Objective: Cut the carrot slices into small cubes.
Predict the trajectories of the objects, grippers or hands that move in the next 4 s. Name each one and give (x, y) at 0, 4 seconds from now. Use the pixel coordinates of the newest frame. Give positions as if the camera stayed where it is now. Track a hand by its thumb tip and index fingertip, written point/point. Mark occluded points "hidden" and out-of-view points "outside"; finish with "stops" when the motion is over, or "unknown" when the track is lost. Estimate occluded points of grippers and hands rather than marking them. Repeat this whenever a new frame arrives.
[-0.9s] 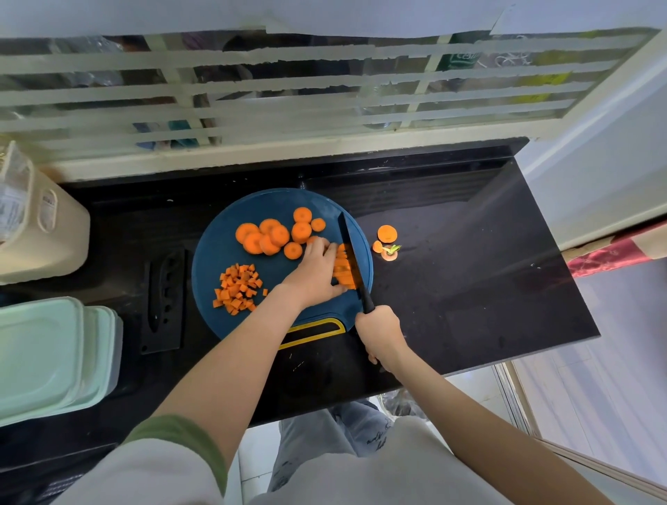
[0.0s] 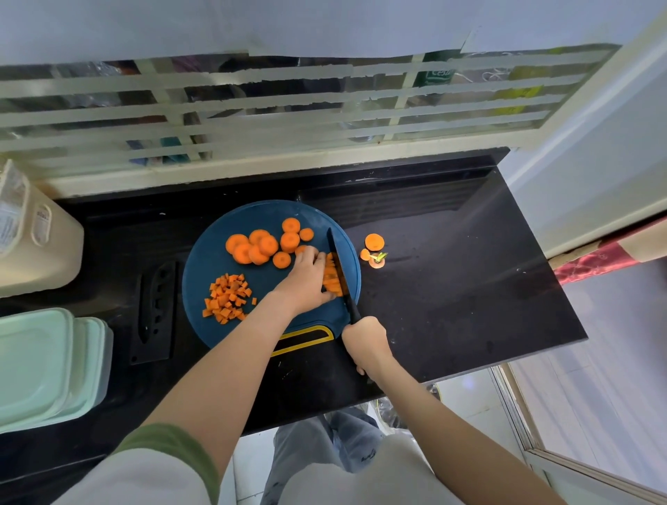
left hand: (338, 292)/(323, 252) (321, 233)/(322, 247)
right hand: (352, 329)/(351, 336) (342, 317)/(344, 323)

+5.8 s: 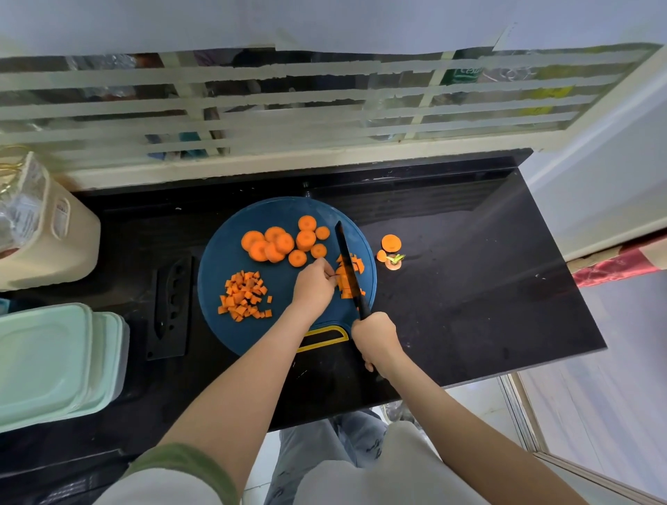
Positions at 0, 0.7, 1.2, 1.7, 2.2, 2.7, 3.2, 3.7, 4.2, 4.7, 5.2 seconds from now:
black kitchen knife: (353, 277) (352, 278) (350, 277) (345, 282) (364, 264) (318, 263) (278, 270) (291, 261) (306, 257) (362, 260) (349, 276)
left hand: (335, 274)/(331, 274) (334, 261)/(328, 267) (344, 249)/(341, 269) (340, 255)/(338, 273) (325, 230)/(326, 255) (270, 237)/(317, 251) (252, 252)/(264, 270) (249, 258)/(252, 269) (267, 263)/(258, 261) (327, 275)/(318, 275) (332, 278)/(329, 276)

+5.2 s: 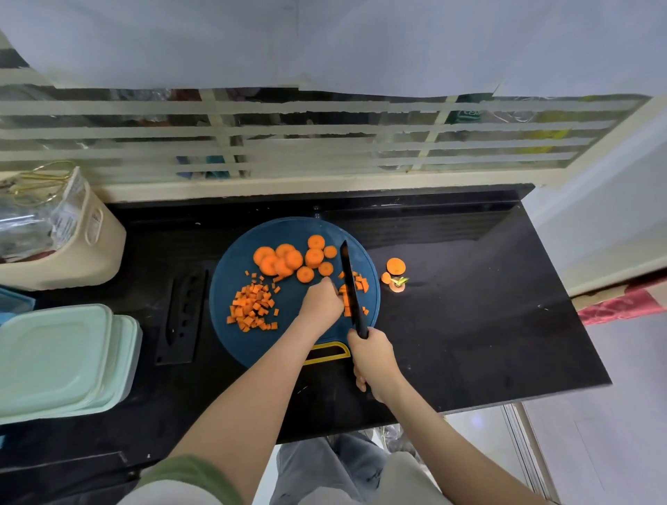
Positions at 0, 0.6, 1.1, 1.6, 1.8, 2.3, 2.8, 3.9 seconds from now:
black kitchen knife: (353, 295) (350, 296) (351, 292) (350, 283) (359, 288) (365, 283) (345, 278) (308, 267)
left hand: (338, 296)/(334, 294) (334, 304)/(334, 297) (339, 307)/(337, 293) (341, 310)/(338, 299) (336, 301)/(332, 297) (328, 251)/(353, 259) (322, 267)/(327, 267) (264, 277)/(268, 284)
right hand: (352, 332)/(347, 343) (349, 339)/(350, 352) (350, 334)/(349, 346) (349, 321)/(351, 328) (355, 329)/(366, 334) (362, 321)/(380, 336) (347, 316)/(364, 330) (306, 306)/(319, 322)

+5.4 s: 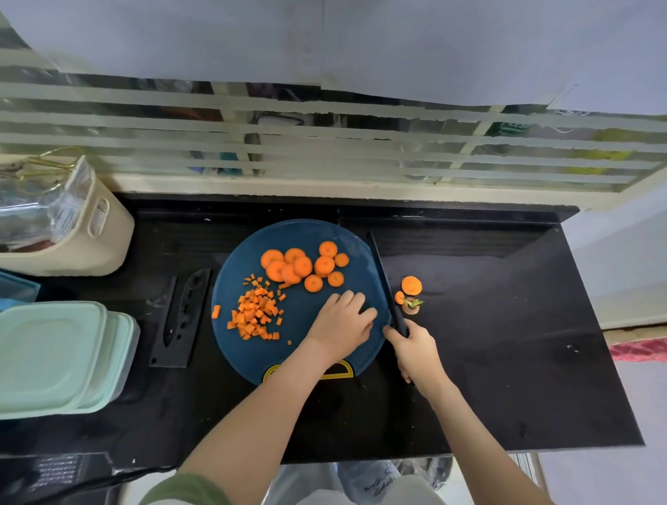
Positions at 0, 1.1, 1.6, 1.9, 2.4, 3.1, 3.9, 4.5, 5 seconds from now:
black kitchen knife: (388, 289) (369, 280) (366, 277) (367, 275) (373, 264) (389, 262) (383, 285) (395, 275) (401, 281)
bunch of cut carrot strips: (354, 315) (273, 309) (272, 307) (269, 303) (267, 312) stops
round carrot slice: (324, 266) (324, 266) (324, 266) (324, 266) (324, 266) (333, 265) (367, 290) stops
round carrot slice: (336, 279) (336, 279) (336, 279) (336, 279) (336, 279) hidden hidden (342, 275) (367, 286)
left hand: (364, 330)/(362, 320) (289, 317)/(295, 313) (317, 347)/(312, 335) (287, 333)/(285, 323) (298, 306)/(300, 300) (367, 272)/(355, 252) (358, 283)/(355, 286) (345, 274)/(336, 255) (369, 286)/(369, 275)
right hand: (386, 324)/(384, 328) (364, 312)/(363, 319) (360, 311)/(360, 322) (359, 308)/(359, 318) (366, 297)/(363, 308) (382, 295)/(381, 303) (376, 320)/(375, 330) (386, 309)/(385, 316) (391, 314)/(390, 319)

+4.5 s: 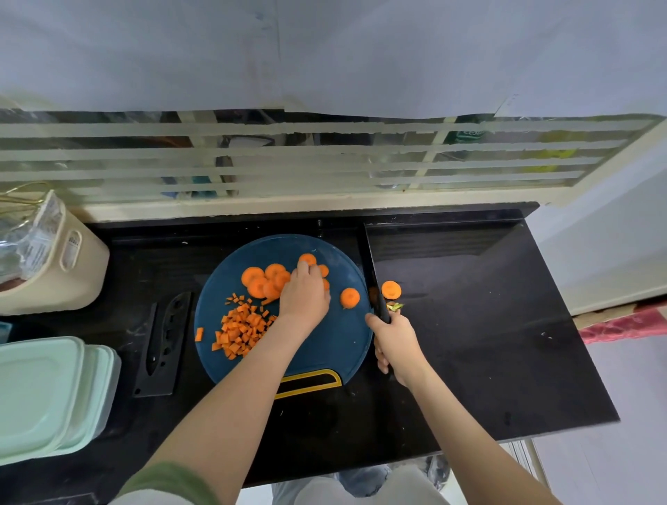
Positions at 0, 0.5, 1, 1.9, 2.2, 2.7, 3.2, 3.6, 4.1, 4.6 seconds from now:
black kitchen knife: (374, 281) (381, 286) (382, 283) (357, 292) (360, 290) (352, 282) (364, 285) (356, 288) (349, 293) (350, 288)
round carrot slice: (323, 285) (349, 294) (353, 295) (342, 300) (342, 300) (335, 302) (344, 301) stops
left hand: (326, 284)/(316, 267) (351, 294)/(350, 283) (351, 293)/(349, 286) (339, 296)/(335, 298) (333, 297)/(335, 304) (323, 298)/(325, 304) (338, 296)/(333, 304) (337, 303)/(335, 301) (340, 301)/(336, 306) (335, 301)/(339, 308)
right hand: (368, 315)/(368, 322) (374, 320)/(374, 324) (376, 319)/(375, 323) (355, 326)/(355, 332) (356, 324)/(356, 333) (341, 308)/(347, 325) (362, 325)/(362, 328) (355, 330)/(353, 336) (349, 332)/(355, 338) (351, 331)/(349, 335)

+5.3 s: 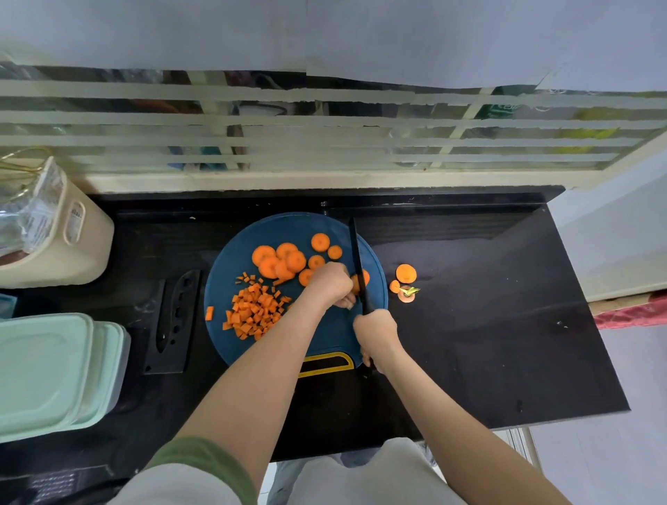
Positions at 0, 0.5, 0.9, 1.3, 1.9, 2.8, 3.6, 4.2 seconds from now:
black kitchen knife: (360, 273) (360, 271) (363, 272) (377, 263) (360, 277) (357, 268) (374, 279) (395, 280)
left hand: (343, 284)/(350, 288) (342, 283)/(350, 290) (343, 285)/(348, 290) (361, 284)/(345, 274) (339, 284)/(348, 287) (344, 287)/(348, 289) (342, 252)/(371, 276) (364, 268)/(344, 271)
right hand: (361, 318)/(358, 324) (361, 315)/(360, 321) (362, 317)/(361, 322) (372, 313)/(375, 319) (361, 321)/(360, 328) (359, 316)/(358, 321) (367, 324)/(386, 346) (394, 329)/(404, 340)

